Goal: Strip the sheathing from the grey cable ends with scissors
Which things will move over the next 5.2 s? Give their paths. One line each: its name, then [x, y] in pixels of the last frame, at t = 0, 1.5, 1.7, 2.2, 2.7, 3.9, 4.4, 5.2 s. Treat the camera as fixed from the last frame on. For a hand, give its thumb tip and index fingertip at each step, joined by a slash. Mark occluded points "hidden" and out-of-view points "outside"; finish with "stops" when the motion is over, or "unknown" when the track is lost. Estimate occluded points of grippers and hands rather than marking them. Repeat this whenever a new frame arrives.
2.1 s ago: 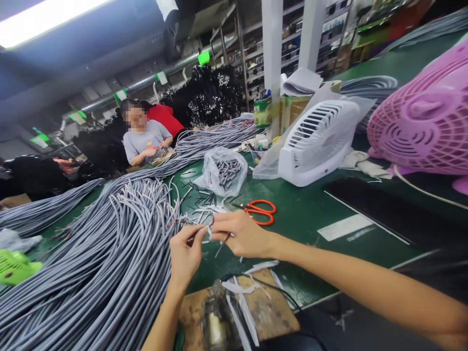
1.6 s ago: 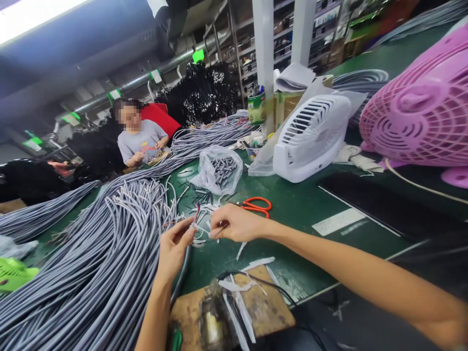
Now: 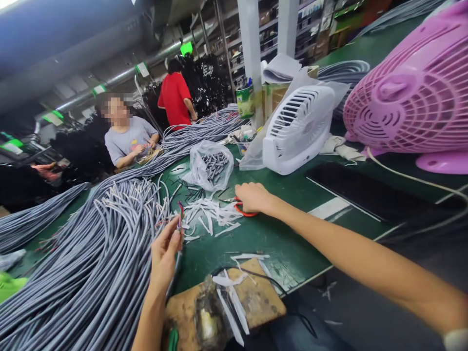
orange-handled scissors: [244, 207] [213, 222] [212, 223] [211, 224] [213, 220] [217, 247] [227, 209] [244, 203]
grey cable: [180, 224] [197, 228] [198, 227] [186, 227] [192, 229] [181, 249] [138, 235] [185, 256]
left hand: [180, 231]/[179, 219] [201, 232]/[198, 219] [203, 228]/[204, 223] [189, 225]/[193, 223] [200, 227]/[199, 229] [181, 244]/[189, 247] [142, 232]/[141, 227] [189, 263]/[186, 264]
right hand: [248, 202]/[242, 199] [203, 225]/[207, 224] [206, 225]/[206, 223] [205, 228]/[206, 226] [194, 223]/[207, 219] [200, 245]/[214, 244] [225, 206]/[230, 207] [229, 231]/[216, 230]

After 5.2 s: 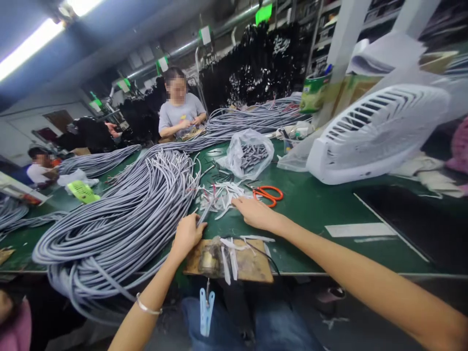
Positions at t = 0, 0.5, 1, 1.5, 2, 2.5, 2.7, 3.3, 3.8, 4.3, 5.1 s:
grey cable: [204, 214] [190, 322] hidden hidden hidden hidden hidden hidden hidden hidden hidden
grey cable: hidden hidden hidden hidden [190, 218] [221, 203] [222, 192] [221, 198] stops
thin dark metal pick: hidden hidden hidden hidden hidden [242, 187] [242, 179] [239, 184] [237, 191] [236, 201] [236, 201]
left hand: [205, 221]/[203, 220] outside/[194, 345] [137, 294]/[139, 281] [116, 265]/[118, 262] [194, 223]/[192, 219] [219, 209]/[222, 214] [221, 197]/[225, 194] [219, 202]/[222, 204] [216, 200]/[220, 195] stops
right hand: [246, 210]/[235, 207] [236, 208]/[236, 212] [237, 208]/[235, 202] [236, 213]/[235, 213] [230, 210]/[231, 213] [225, 186]/[226, 194] [227, 173]/[228, 185] [222, 182]/[228, 194] [223, 188]/[225, 190] [225, 195]/[225, 202] [224, 196]/[231, 211]

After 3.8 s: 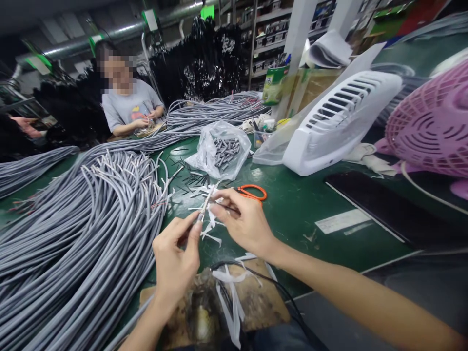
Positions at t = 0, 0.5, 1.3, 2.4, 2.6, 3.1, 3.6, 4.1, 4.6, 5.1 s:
grey cable: [200, 216] [199, 221] [203, 220] [191, 214] [196, 214] [197, 216] [197, 221] [197, 224] [196, 224] [194, 213]
thin dark metal pick: [227, 208] [227, 223] [227, 222] [222, 219] [223, 222] [223, 219] [220, 221] [220, 225] [225, 213] [229, 202]
left hand: [199, 225]/[202, 215] [201, 225]/[203, 214] [201, 225]/[204, 218] [192, 216]/[198, 223] [195, 219]/[199, 225] [200, 222]/[202, 221] [196, 224]/[200, 221] [196, 225]/[200, 224] [193, 224]/[198, 232] [193, 218]/[196, 213]
right hand: [207, 206]/[208, 207] [211, 216]/[210, 224] [209, 217]/[221, 236] [208, 213]/[209, 227] [204, 217]/[211, 233] [206, 214]/[212, 233] [205, 216]/[209, 231] [204, 219]/[205, 229] [204, 226]/[202, 231] [203, 204]/[212, 210]

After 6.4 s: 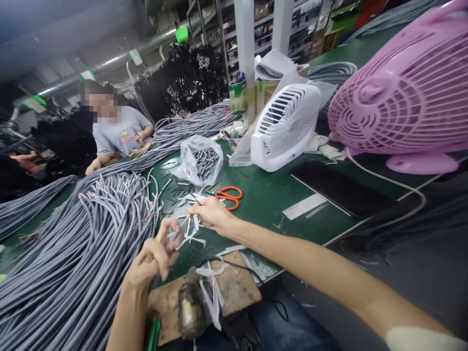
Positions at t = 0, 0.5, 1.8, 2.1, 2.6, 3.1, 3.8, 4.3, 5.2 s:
grey cable: [172, 237] [170, 220] [166, 221] [165, 225] [172, 228] [136, 226] [165, 227] [162, 224] [173, 227]
thin dark metal pick: [197, 202] hidden hidden hidden hidden hidden [184, 223] [186, 218] [188, 210]
left hand: [166, 249]/[167, 259] [170, 223]/[172, 222] [166, 220]/[170, 227] [166, 224]/[170, 231] [175, 229]/[176, 233] [145, 220]/[149, 226] [164, 229]/[169, 225] [165, 228]/[167, 226] [169, 229]/[176, 230]
right hand: [184, 208]/[192, 216] [186, 207]/[188, 215] [177, 229]/[176, 240] [177, 222]/[180, 235] [174, 224]/[180, 237] [159, 281]/[165, 285] [175, 221]/[179, 231] [175, 226]/[179, 240] [172, 210]/[171, 214]

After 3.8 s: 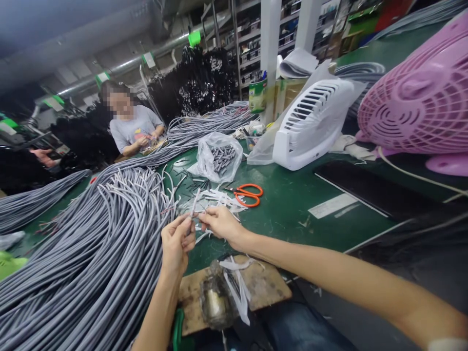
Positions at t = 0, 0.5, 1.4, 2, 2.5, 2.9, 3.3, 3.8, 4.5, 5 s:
grey cable: [190, 216] [189, 213] [201, 216] [196, 221] [189, 217] [197, 217] [189, 220] [202, 219] [203, 223] [196, 220]
thin dark metal pick: [208, 214] [211, 210] [217, 200] [212, 200] [210, 212] [223, 199] [220, 214] [224, 221] [223, 205] [235, 207]
left hand: [193, 217]/[194, 215] [192, 216]/[192, 216] [197, 218]/[201, 221] [197, 216]/[195, 217] [188, 210]/[184, 217] [196, 218]/[196, 225] [190, 224]/[187, 231] [201, 220]/[202, 233] [204, 221]/[197, 242] [197, 223]/[197, 224]
right hand: [198, 212]/[203, 222] [202, 216]/[204, 230] [202, 198]/[198, 204] [199, 202]/[203, 208] [200, 212]/[199, 216] [209, 199]/[207, 204] [208, 212]/[209, 210] [208, 215]/[217, 206] [202, 215]/[211, 201] [219, 199]/[224, 201]

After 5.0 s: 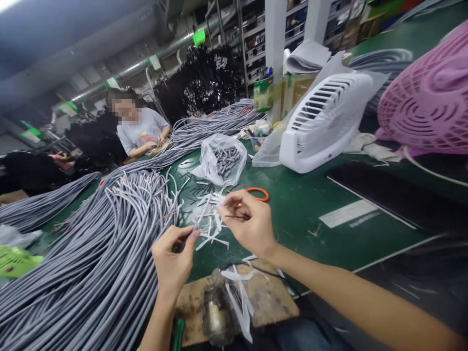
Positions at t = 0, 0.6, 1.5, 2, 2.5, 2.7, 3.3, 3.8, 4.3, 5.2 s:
grey cable: [196, 227] [186, 226] [197, 229] [199, 229] [197, 229] [189, 227] [185, 234] [193, 227] [181, 231] [183, 221]
thin dark metal pick: [235, 216] [240, 269] [229, 234] [224, 221] [232, 224] hidden hidden hidden [211, 223] [214, 222]
left hand: [197, 231]/[197, 232] [188, 228]/[190, 231] [194, 233]/[196, 238] [199, 233]/[197, 229] [198, 232]/[202, 222] [196, 228]/[200, 226] [199, 250]/[192, 246] [201, 234]/[196, 218] [178, 219]/[188, 221] [185, 221]/[185, 222]
right hand: [219, 207]/[224, 209] [211, 244]/[208, 247] [206, 221]/[207, 224] [205, 219]/[205, 227] [205, 223]/[209, 230] [256, 172]/[256, 182] [185, 241]/[182, 218] [188, 230]/[194, 228] [197, 223]/[200, 224] [205, 218]/[200, 216]

